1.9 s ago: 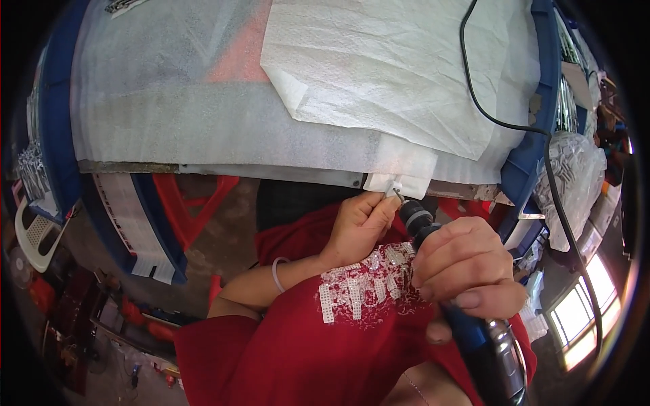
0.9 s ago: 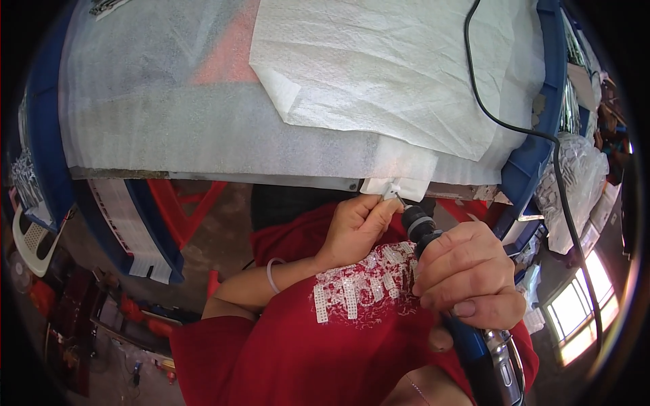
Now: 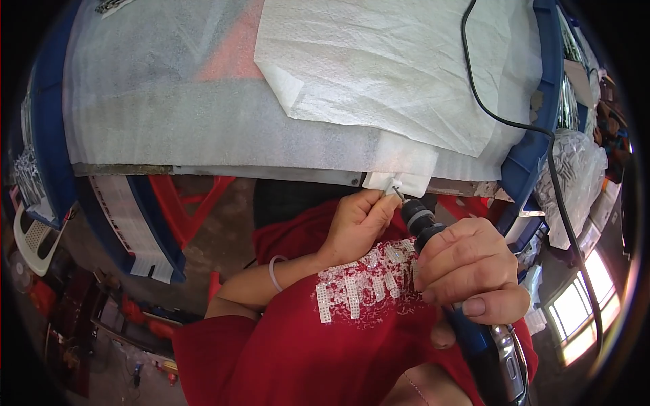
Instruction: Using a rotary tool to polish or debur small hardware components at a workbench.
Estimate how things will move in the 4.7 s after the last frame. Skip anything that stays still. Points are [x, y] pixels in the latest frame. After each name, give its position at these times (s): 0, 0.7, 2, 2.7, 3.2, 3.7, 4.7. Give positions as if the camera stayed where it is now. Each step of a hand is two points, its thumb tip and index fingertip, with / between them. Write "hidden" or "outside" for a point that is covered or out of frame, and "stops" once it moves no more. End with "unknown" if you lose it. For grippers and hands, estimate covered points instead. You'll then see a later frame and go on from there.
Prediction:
blue and black corded rotary tool: [466, 304] [476, 314] [532, 315] [530, 288] [536, 273] [519, 278] [502, 273]
slim chrome part with white tip: [392, 188] [393, 186] [311, 231] hidden hidden hidden hidden
left hand: [394, 197]/[393, 219] [395, 198]/[404, 208] [291, 249]/[318, 219] unknown
right hand: [425, 332]/[469, 307] [438, 345]/[489, 311] [508, 331]/[543, 273] [494, 294]/[526, 241] [483, 261]/[525, 215] [467, 269]/[508, 225] [443, 261]/[487, 227]

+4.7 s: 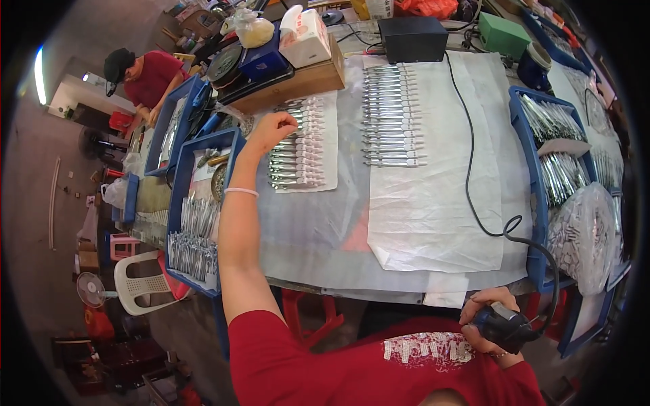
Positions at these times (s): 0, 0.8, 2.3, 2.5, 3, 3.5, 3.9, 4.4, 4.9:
blue and black corded rotary tool: [502, 325] [489, 320] [488, 353] [501, 358] [515, 366] [507, 360] [484, 311] [470, 309] [467, 342]
slim chrome part with white tip: [395, 163] [395, 163] [405, 164] [402, 163] [424, 233] [432, 315] [434, 311] [437, 306] [441, 305]
left hand: [294, 131]/[294, 129] [293, 140]/[292, 134] [400, 164]/[400, 159] [397, 165]/[393, 159] [417, 237]/[417, 232] [430, 310]/[442, 318] [431, 299]/[444, 313] [438, 309]/[447, 314] [442, 311]/[450, 317]
right hand: [460, 327]/[477, 299] [448, 322]/[462, 293] [450, 351]/[465, 326] [460, 357]/[479, 332] [474, 367]/[496, 339] [467, 362]/[482, 334] [454, 323]/[464, 303] [444, 327]/[452, 307] [453, 373]/[474, 334]

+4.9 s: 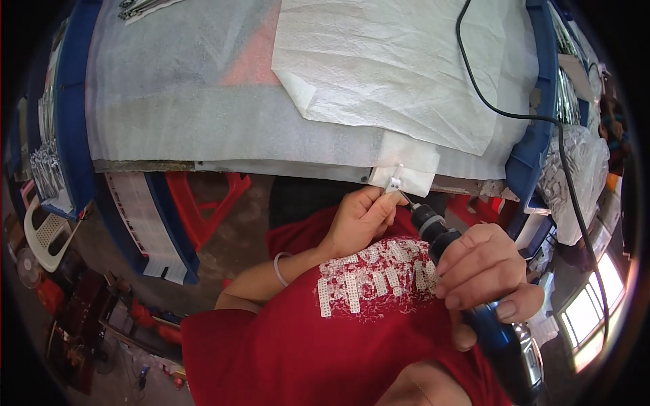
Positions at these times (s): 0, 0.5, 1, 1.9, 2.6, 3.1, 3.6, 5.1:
blue and black corded rotary tool: [483, 304] [472, 293] [455, 290] [465, 294] [457, 283] [458, 290] [459, 288] [487, 299]
right hand: [450, 347]/[510, 308] [430, 327]/[477, 293] [435, 303]/[450, 291] [429, 335]/[478, 291] [443, 296]/[454, 282] [421, 321]/[462, 288] [421, 324]/[463, 290] [444, 318]/[497, 270]

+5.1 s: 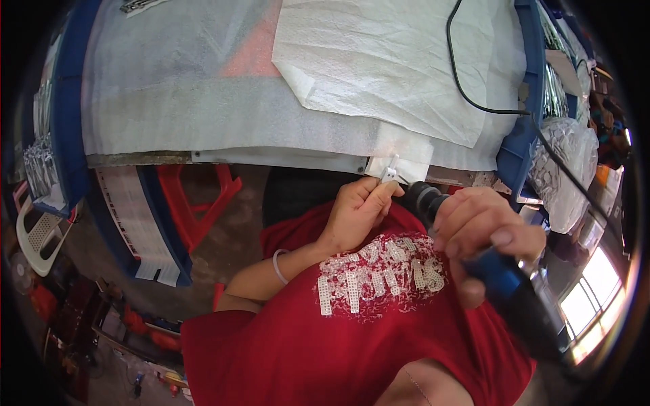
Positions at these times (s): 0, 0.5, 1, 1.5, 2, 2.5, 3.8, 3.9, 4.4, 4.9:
blue and black corded rotary tool: [493, 274] [526, 232] [513, 229] [513, 210] [502, 230] [489, 279] [448, 195] [441, 194] [509, 271] [475, 269]
slim chrome part with white tip: [389, 176] [322, 187] hidden outside hidden hidden hidden hidden hidden hidden
slim chrome part with white tip: hidden outside outside outside outside outside [377, 188] [377, 186] [385, 176] [388, 178]
left hand: [390, 185]/[399, 197] [308, 201]/[336, 174] unknown
right hand: [450, 299]/[500, 242] [473, 232]/[495, 178] [459, 231]/[482, 184] [457, 208]/[479, 161] [442, 232]/[476, 187] [445, 279]/[482, 249] [408, 210]/[419, 178] [404, 211]/[414, 181] [483, 318]/[534, 257] [438, 312]/[483, 273]

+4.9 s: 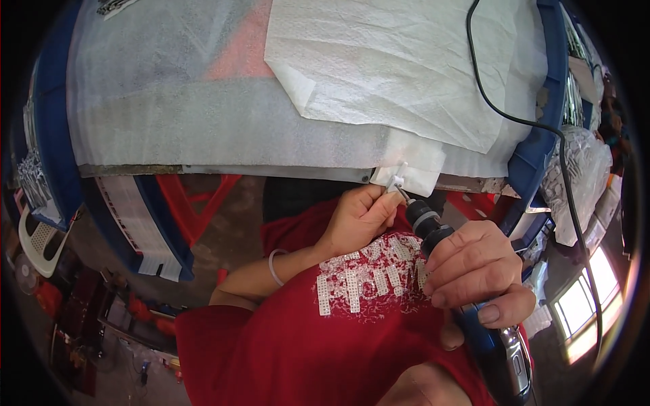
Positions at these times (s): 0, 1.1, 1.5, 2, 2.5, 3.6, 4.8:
blue and black corded rotary tool: [475, 307] [462, 302] [476, 310] [465, 302] [463, 300] [463, 301] [469, 303]
right hand: [435, 341]/[482, 315] [445, 315]/[460, 302] [442, 346]/[490, 312] [422, 333]/[465, 304] [440, 317]/[459, 301] [433, 328]/[467, 306] [431, 341]/[473, 304]

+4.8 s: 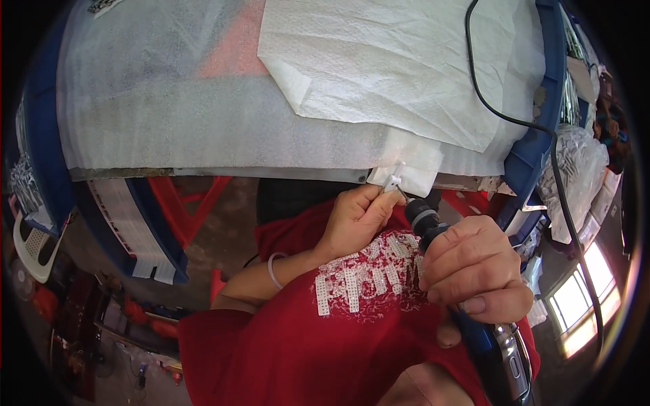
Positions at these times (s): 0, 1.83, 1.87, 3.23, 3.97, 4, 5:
blue and black corded rotary tool: [471, 304] [532, 268] [531, 264] [508, 340] [505, 298] [505, 298] [513, 277]
right hand: [433, 343]/[476, 306] [479, 263]/[524, 209] [480, 262]/[523, 207] [473, 353]/[500, 292] [452, 306]/[491, 279] [452, 307]/[492, 279] [463, 274]/[505, 241]

